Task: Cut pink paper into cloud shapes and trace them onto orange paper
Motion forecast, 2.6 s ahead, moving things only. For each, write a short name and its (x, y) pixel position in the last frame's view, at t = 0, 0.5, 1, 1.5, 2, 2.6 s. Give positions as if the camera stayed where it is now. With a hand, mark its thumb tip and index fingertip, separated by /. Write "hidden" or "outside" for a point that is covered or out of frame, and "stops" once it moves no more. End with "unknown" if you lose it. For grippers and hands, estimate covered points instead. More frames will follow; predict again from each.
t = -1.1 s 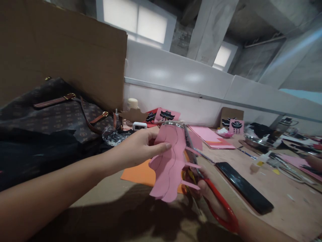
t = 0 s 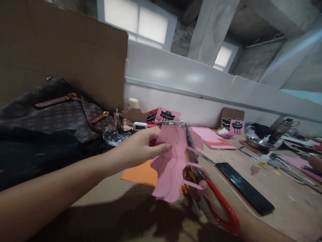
right hand: (190, 172)/(183, 165) (190, 171)/(184, 166) (197, 180)/(186, 164) (198, 181)/(185, 175) (195, 182)/(188, 164) (195, 181)/(182, 166)

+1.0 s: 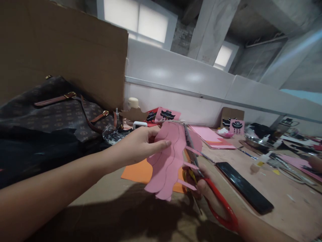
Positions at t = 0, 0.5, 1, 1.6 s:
right hand: (197, 180)/(186, 164) (198, 181)/(186, 174) (195, 181)/(188, 163) (195, 180)/(182, 165)

